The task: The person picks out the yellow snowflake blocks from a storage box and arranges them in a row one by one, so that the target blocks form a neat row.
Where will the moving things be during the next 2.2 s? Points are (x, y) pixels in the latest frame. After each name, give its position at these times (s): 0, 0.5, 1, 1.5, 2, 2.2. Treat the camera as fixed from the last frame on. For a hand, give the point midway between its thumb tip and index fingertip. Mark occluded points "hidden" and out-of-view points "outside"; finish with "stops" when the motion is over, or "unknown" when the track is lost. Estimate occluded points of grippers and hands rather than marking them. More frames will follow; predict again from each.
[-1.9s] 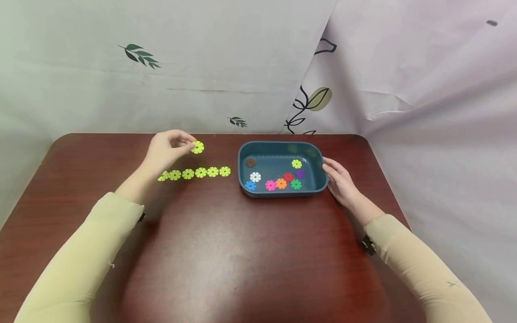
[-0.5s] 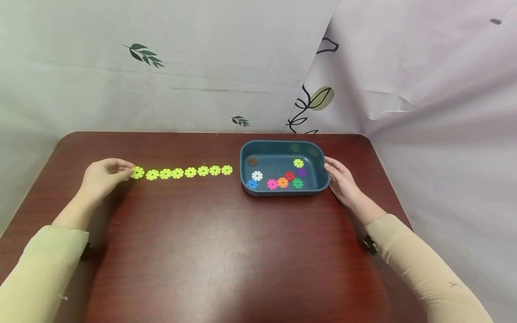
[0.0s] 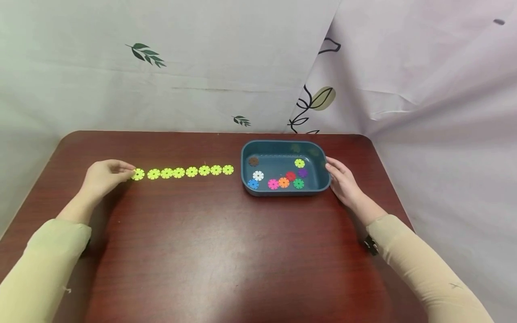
left hand: (127, 171) (128, 171) (128, 170) (131, 161) (172, 141) (195, 137)

